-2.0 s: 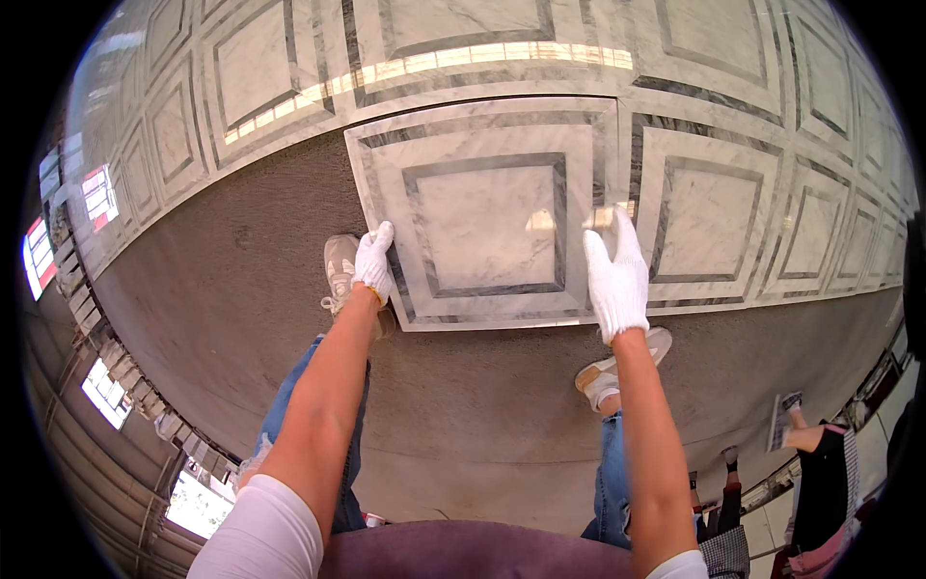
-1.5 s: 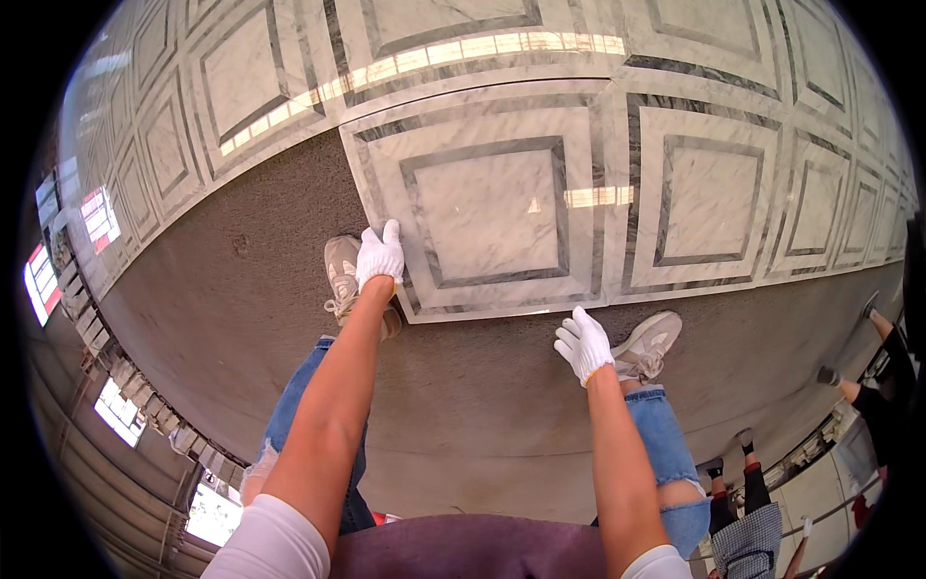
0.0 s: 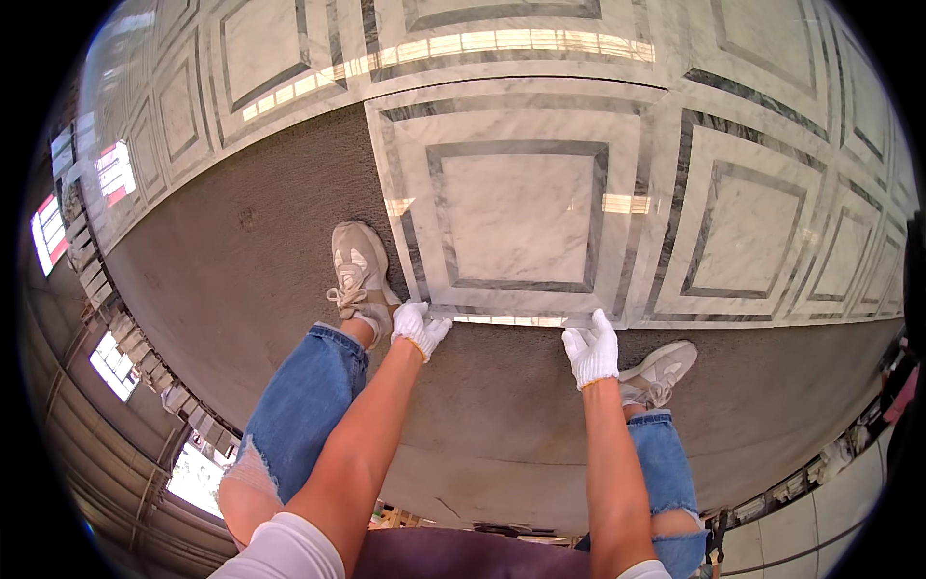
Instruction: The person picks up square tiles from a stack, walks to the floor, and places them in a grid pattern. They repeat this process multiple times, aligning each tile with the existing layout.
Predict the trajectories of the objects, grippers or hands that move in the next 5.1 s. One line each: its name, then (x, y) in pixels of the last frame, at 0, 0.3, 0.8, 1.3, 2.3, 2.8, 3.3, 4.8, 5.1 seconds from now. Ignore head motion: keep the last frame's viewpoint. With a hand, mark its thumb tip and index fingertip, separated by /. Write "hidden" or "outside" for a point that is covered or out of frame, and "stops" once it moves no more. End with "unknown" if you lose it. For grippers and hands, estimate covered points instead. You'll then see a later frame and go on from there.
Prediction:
left hand: (424, 304)/(432, 302) (427, 303)/(429, 300) (430, 296)/(418, 291) (479, 478)/(478, 429) outside outside outside (718, 566)/(716, 564) (714, 561)/(713, 561)
right hand: (600, 308)/(588, 313) (602, 307)/(589, 311) (603, 317)/(601, 319) (672, 530)/(672, 492) outside outside outside outside/(633, 577) outside

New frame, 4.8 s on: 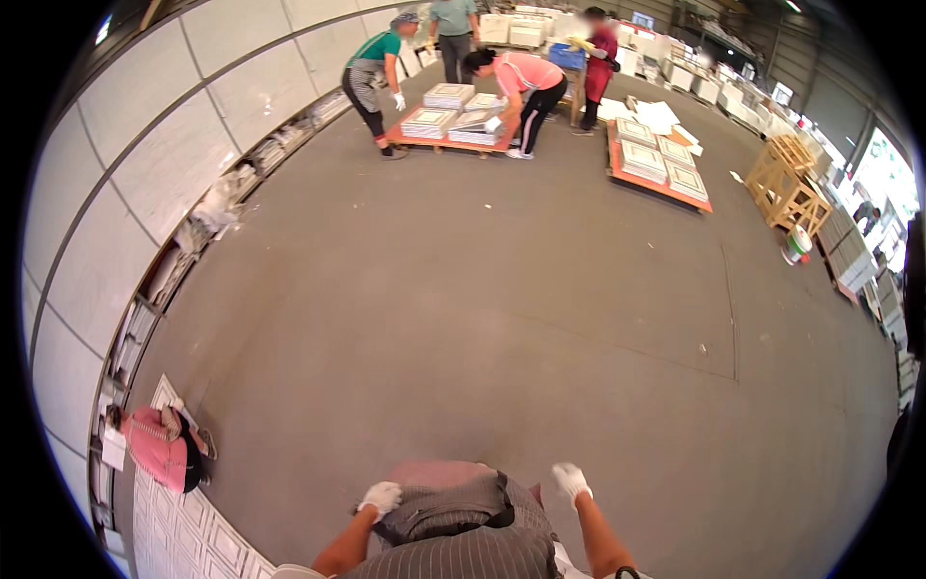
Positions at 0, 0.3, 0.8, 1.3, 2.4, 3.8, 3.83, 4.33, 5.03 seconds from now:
left hand: (405, 489)/(409, 490) (398, 414)/(402, 415) (549, 145)/(555, 143) (637, 68)/(646, 69) (643, 136)/(641, 140) (647, 152)/(644, 156) (647, 153)/(644, 157) (656, 157)/(651, 161) (654, 159)/(651, 163)
right hand: (560, 472)/(556, 476) (542, 349)/(539, 349) (607, 435)/(599, 438) (629, 270)/(625, 275) (676, 209)/(677, 211) (678, 160)/(677, 167) (677, 160)/(677, 167) (672, 161)/(674, 166) (669, 160)/(670, 164)

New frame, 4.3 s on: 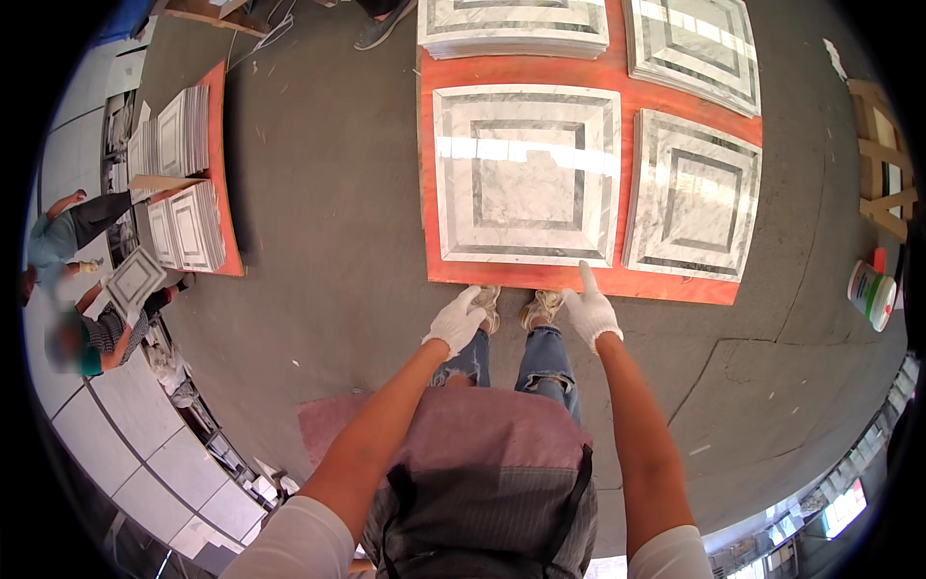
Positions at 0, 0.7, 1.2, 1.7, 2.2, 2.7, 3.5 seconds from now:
left hand: (482, 311)/(474, 291) (483, 299)/(480, 282) (471, 286)/(460, 269) (466, 283)/(456, 267) (452, 262)/(428, 246) (455, 248)/(446, 249) (440, 234)/(443, 251)
right hand: (569, 293)/(589, 264) (562, 270)/(578, 242) (597, 274)/(614, 262) (592, 272)/(611, 257) (599, 262)/(616, 257) (595, 258)/(618, 256) (624, 225)/(622, 219)

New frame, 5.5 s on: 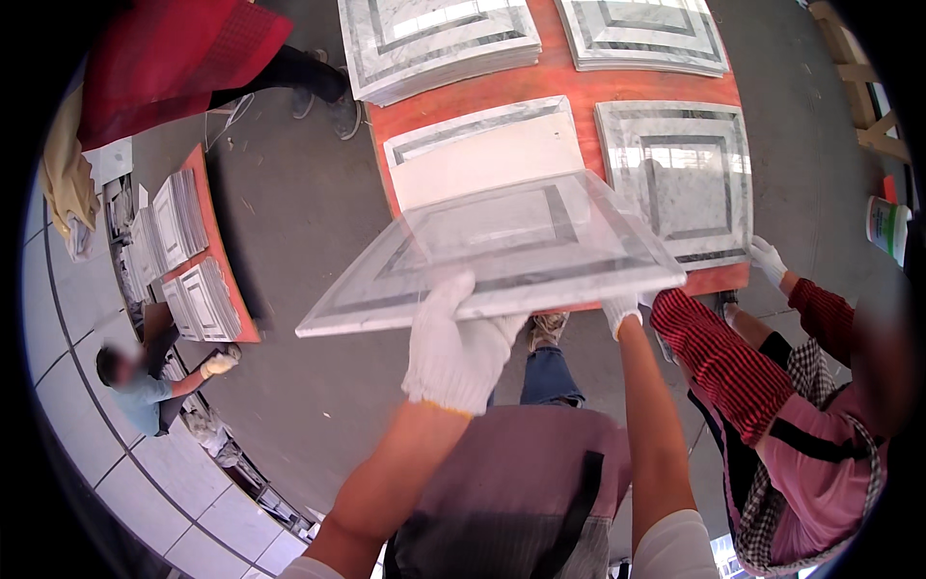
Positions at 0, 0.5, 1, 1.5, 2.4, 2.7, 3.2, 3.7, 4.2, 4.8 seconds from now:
square marble tile with grey frames: (485, 239) (469, 248) (475, 268) (479, 263) (468, 260) (461, 267) (460, 263) (484, 273) (477, 291) outside
white separator sheet: (489, 162) (475, 163) (495, 186) (636, 255) hidden outside stops
left hand: (462, 279)/(479, 256) (462, 310)/(470, 291) (450, 327)/(463, 307) (455, 326)/(472, 302) (464, 327)/(480, 306) (462, 326)/(478, 300) (293, 325)/(322, 308) (389, 291)/(394, 308) (379, 295)/(392, 307) (300, 529)/(322, 475)
right hand: (596, 280)/(600, 268) (611, 285)/(611, 275) (598, 317)/(597, 305) (695, 333)/(690, 332) unknown

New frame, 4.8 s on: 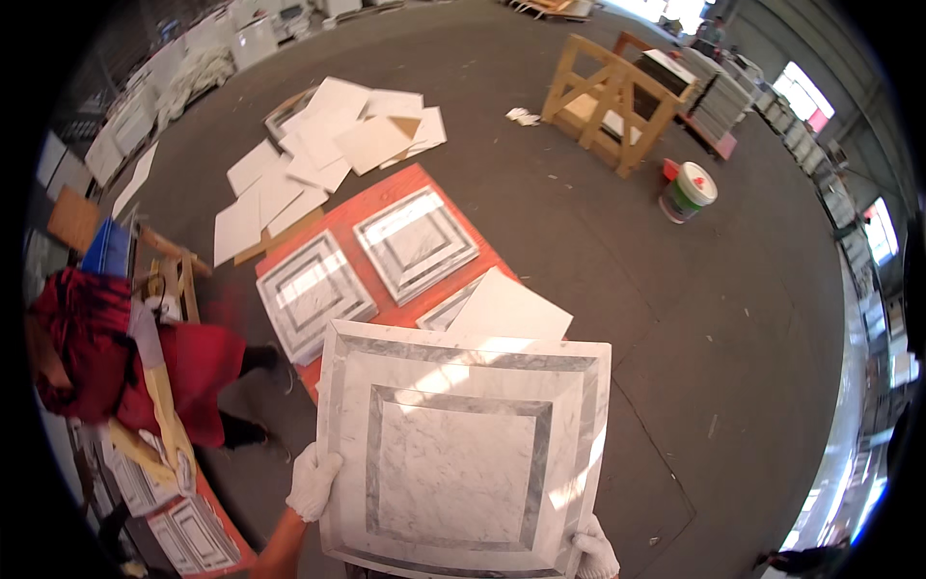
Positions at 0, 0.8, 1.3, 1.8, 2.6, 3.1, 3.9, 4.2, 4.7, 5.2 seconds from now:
square marble tile with grey frames: (456, 463) (705, 557) (741, 569) (767, 576) (805, 543) (821, 519) (830, 517) (833, 515) (840, 508) (846, 503)
left hand: (341, 457)/(345, 451) (692, 534)/(693, 513) (767, 519)/(763, 513) (797, 531)/(791, 525) (822, 506)/(819, 501) (837, 482)/(833, 480) (844, 484)/(841, 484) (846, 480)/(843, 480) (852, 476)/(848, 476) (855, 478)/(852, 479)
right hand: (574, 537)/(568, 512) outside outside outside (783, 578)/(782, 578) (802, 558)/(797, 559) (813, 550)/(807, 552) (821, 545)/(815, 548) (829, 536)/(824, 540) (836, 528)/(831, 531)

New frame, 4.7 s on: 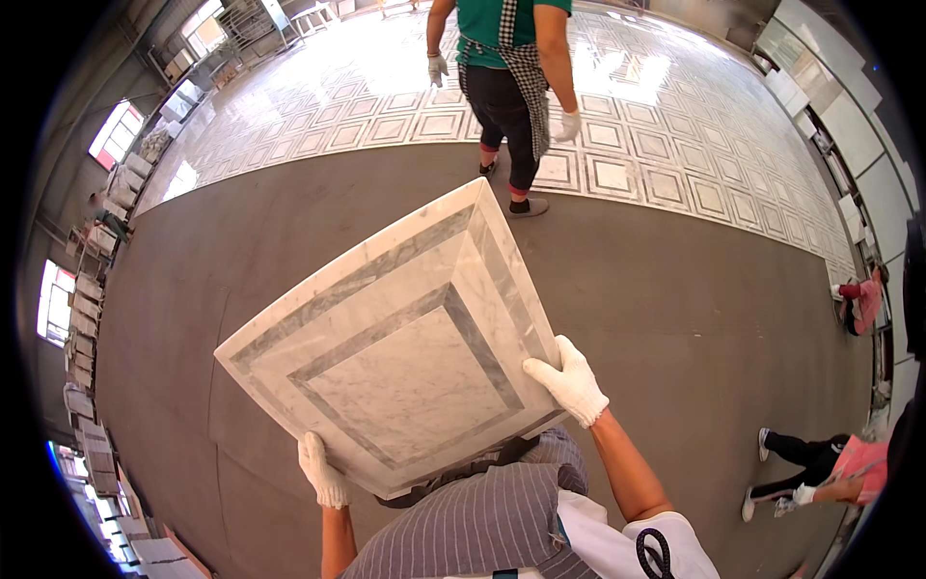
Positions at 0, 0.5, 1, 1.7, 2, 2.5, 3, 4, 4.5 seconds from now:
square marble tile with grey frames: (405, 373) (355, 255) (337, 191) (318, 139) (315, 125) (329, 100) (372, 81) (496, 94) (495, 144)
left hand: (309, 434)/(319, 431) (284, 344)/(296, 347) (270, 251)/(278, 256) (259, 174)/(265, 180) (260, 162)/(266, 167) (279, 123)/(282, 128) (327, 84)/(331, 90) (458, 82)/(455, 92) (458, 141)/(457, 148)
right hand: (528, 363)/(539, 356) (448, 214)/(460, 217) (416, 158)/(428, 162) (379, 119)/(390, 124) (374, 104)/(382, 108) (382, 89)/(388, 95) (416, 85)/(419, 90) (545, 104)/(545, 112) (534, 144)/(535, 152)

